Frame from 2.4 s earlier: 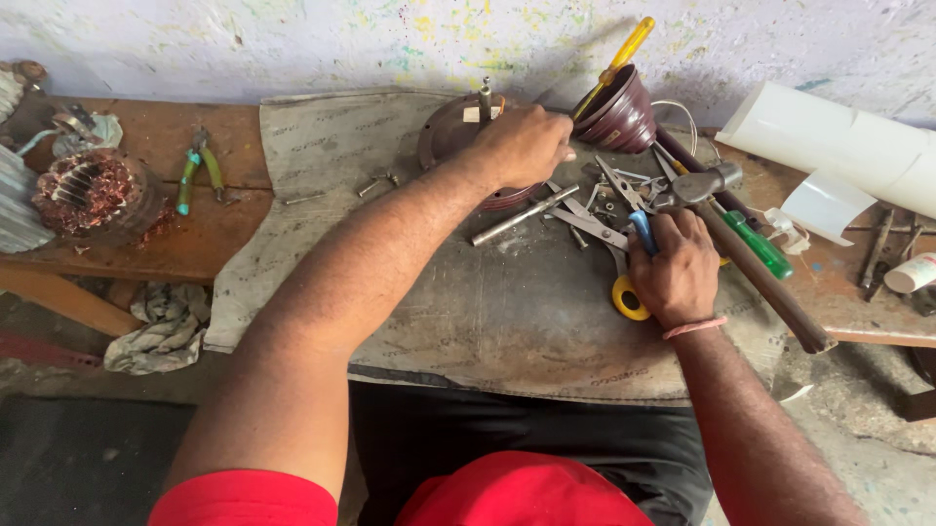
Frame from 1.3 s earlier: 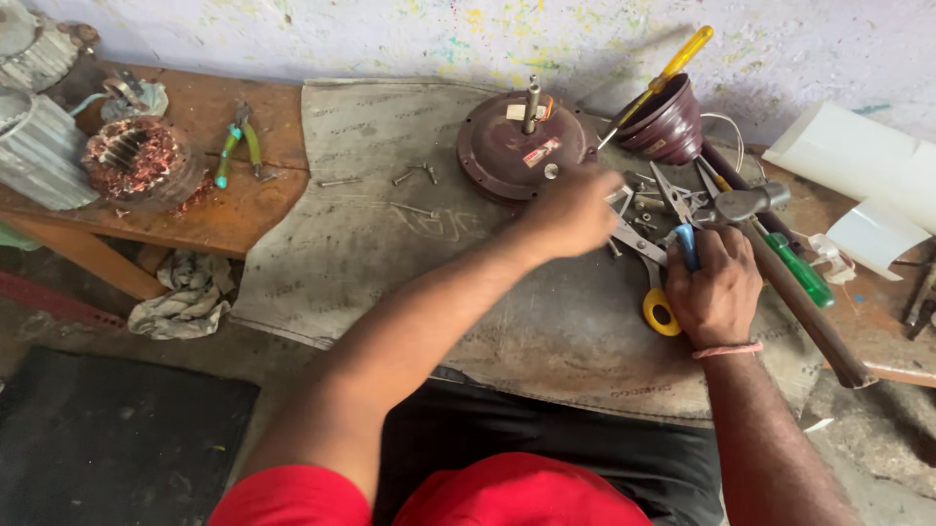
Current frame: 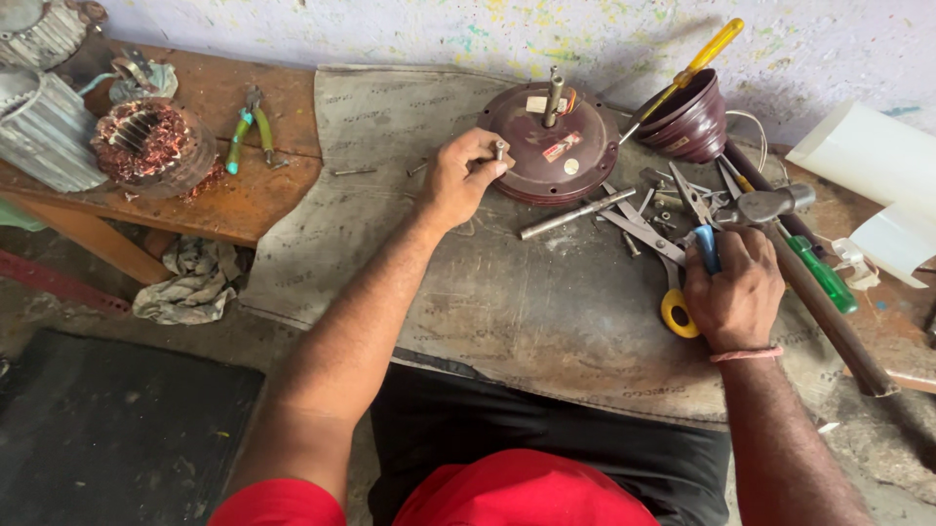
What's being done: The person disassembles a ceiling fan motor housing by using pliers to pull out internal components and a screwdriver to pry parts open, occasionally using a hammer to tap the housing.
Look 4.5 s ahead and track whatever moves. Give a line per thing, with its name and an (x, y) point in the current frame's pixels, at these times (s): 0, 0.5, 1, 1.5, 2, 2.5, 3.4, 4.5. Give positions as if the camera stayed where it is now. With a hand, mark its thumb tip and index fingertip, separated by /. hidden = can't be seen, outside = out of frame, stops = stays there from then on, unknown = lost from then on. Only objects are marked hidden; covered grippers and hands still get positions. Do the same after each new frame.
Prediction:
left hand: (501, 164)/(502, 148) (509, 164)/(500, 146) (506, 167)/(497, 141) (509, 165)/(506, 149) (509, 170)/(504, 153) (507, 165)/(500, 152) (504, 161)/(499, 159) (512, 165)/(487, 163)

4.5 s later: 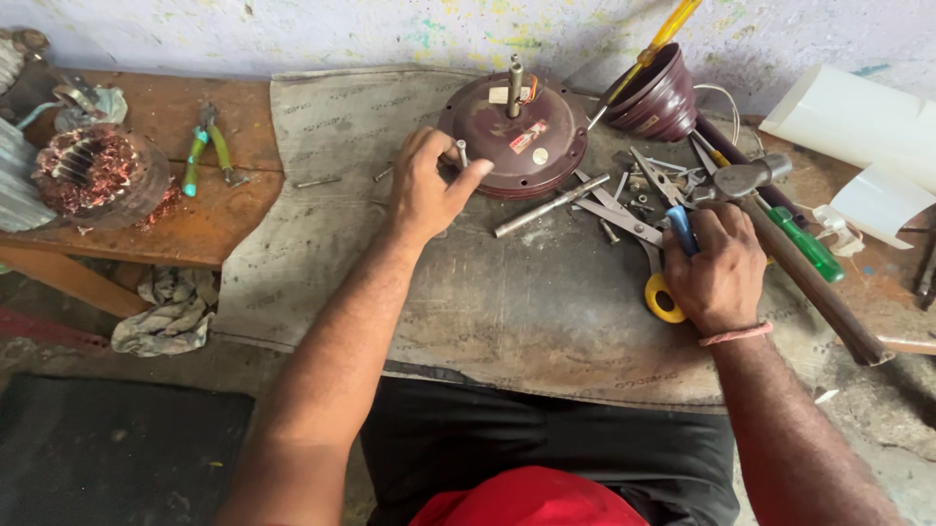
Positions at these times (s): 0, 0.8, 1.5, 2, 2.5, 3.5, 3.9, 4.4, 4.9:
left hand: (477, 162)/(451, 162) (472, 157)/(467, 152) (474, 160)/(460, 147) (472, 160)/(464, 149) (473, 165)/(466, 150) stops

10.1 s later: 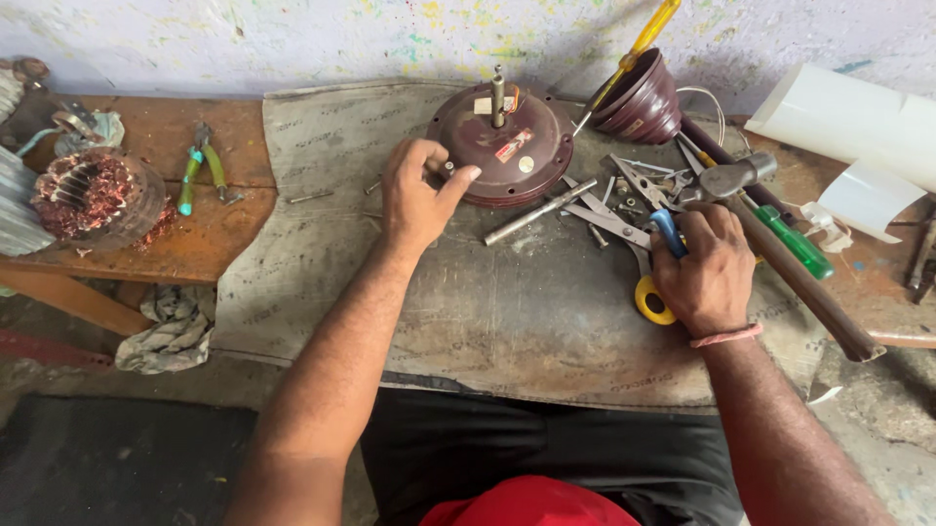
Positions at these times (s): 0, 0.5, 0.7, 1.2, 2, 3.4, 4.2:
maroon fan motor housing: (500, 143) (500, 143) (500, 143) (500, 143) (494, 163) (473, 188) (476, 184)
blue-handled pliers: (655, 206) (657, 205) (656, 205) (655, 205) (656, 206) (743, 179) (801, 59)
yellow-handled screwdriver: (629, 60) (629, 60) (629, 60) (629, 60) (629, 60) (658, 81) (645, 93)
left hand: (467, 168)/(445, 156) (467, 163)/(444, 157) (461, 164)/(452, 161) (468, 161)/(445, 167) (510, 206)/(486, 208) (579, 136)/(560, 140) (578, 141)/(558, 135)
right hand: (656, 233)/(673, 225) (658, 234)/(674, 226) (660, 233)/(674, 225) (658, 233)/(672, 224) (659, 235)/(675, 226) (717, 197)/(724, 193) (769, 94)/(771, 83)

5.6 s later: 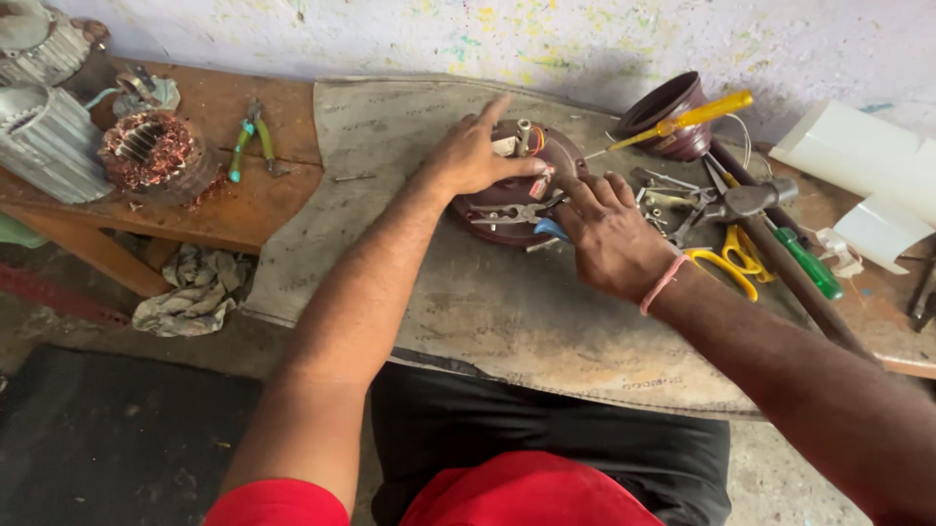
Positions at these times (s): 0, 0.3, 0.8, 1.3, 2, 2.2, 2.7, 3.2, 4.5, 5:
blue-handled pliers: (535, 216) (539, 218) (548, 222) (557, 220) (562, 213) (564, 224) (562, 212) (565, 210) (565, 205) (559, 207)
long steel bolt: (493, 219) (505, 219) (514, 225) (526, 224) stops
left hand: (541, 171)/(503, 98) (540, 167)/(500, 117) (543, 170)/(495, 118) (544, 167)/(493, 126) (543, 167)/(488, 125) (542, 169)/(487, 126) (547, 165)/(487, 120) (546, 167)/(487, 130) (543, 163)/(485, 124) (527, 229)/(516, 202)
right hand: (584, 242)/(559, 206) (588, 240)/(561, 205) (589, 232)/(569, 207) (611, 245)/(570, 200) (609, 214)/(575, 165) (592, 227)/(579, 189) (604, 222)/(574, 175) (605, 218)/(576, 161) (597, 207)/(574, 163) (587, 217)/(577, 164)

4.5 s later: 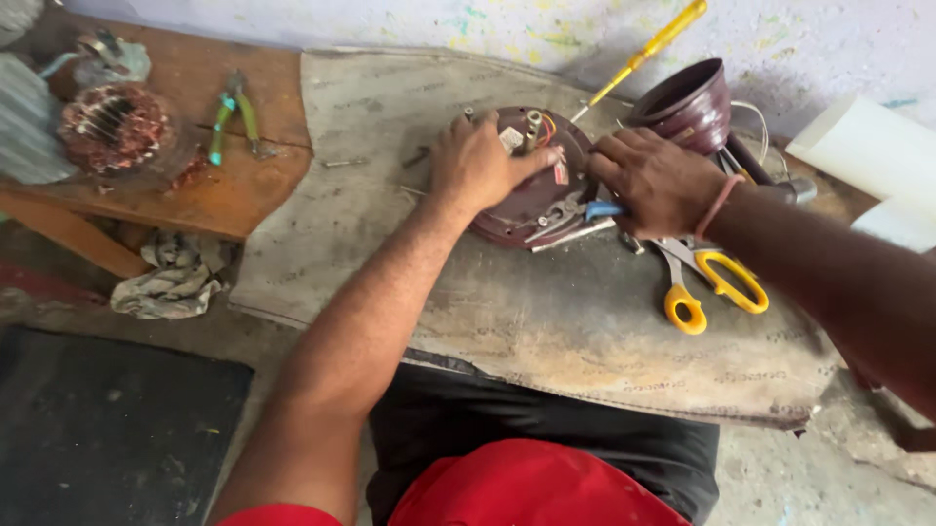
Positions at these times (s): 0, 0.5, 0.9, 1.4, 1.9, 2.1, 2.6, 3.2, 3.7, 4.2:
blue-handled pliers: (576, 207) (570, 210) (577, 214) (570, 243) (580, 222) (577, 241) (579, 219) (584, 215) (575, 245) (586, 227)
left hand: (553, 161)/(489, 114) (537, 234)/(527, 206) (545, 176)/(522, 67) (561, 153)/(526, 109) (561, 152)/(528, 108) (561, 150)/(526, 118) (563, 152)/(529, 109) (562, 156)/(523, 121) (562, 153)/(525, 126) (565, 154)/(523, 118)
right hand: (610, 210)/(588, 163) (599, 221)/(593, 166) (613, 226)/(589, 181) (600, 280)/(610, 230) (617, 242)/(603, 196) (613, 286)/(619, 235) (621, 231)/(585, 184) (624, 223)/(593, 174) (597, 299)/(627, 253) (623, 249)/(593, 194)

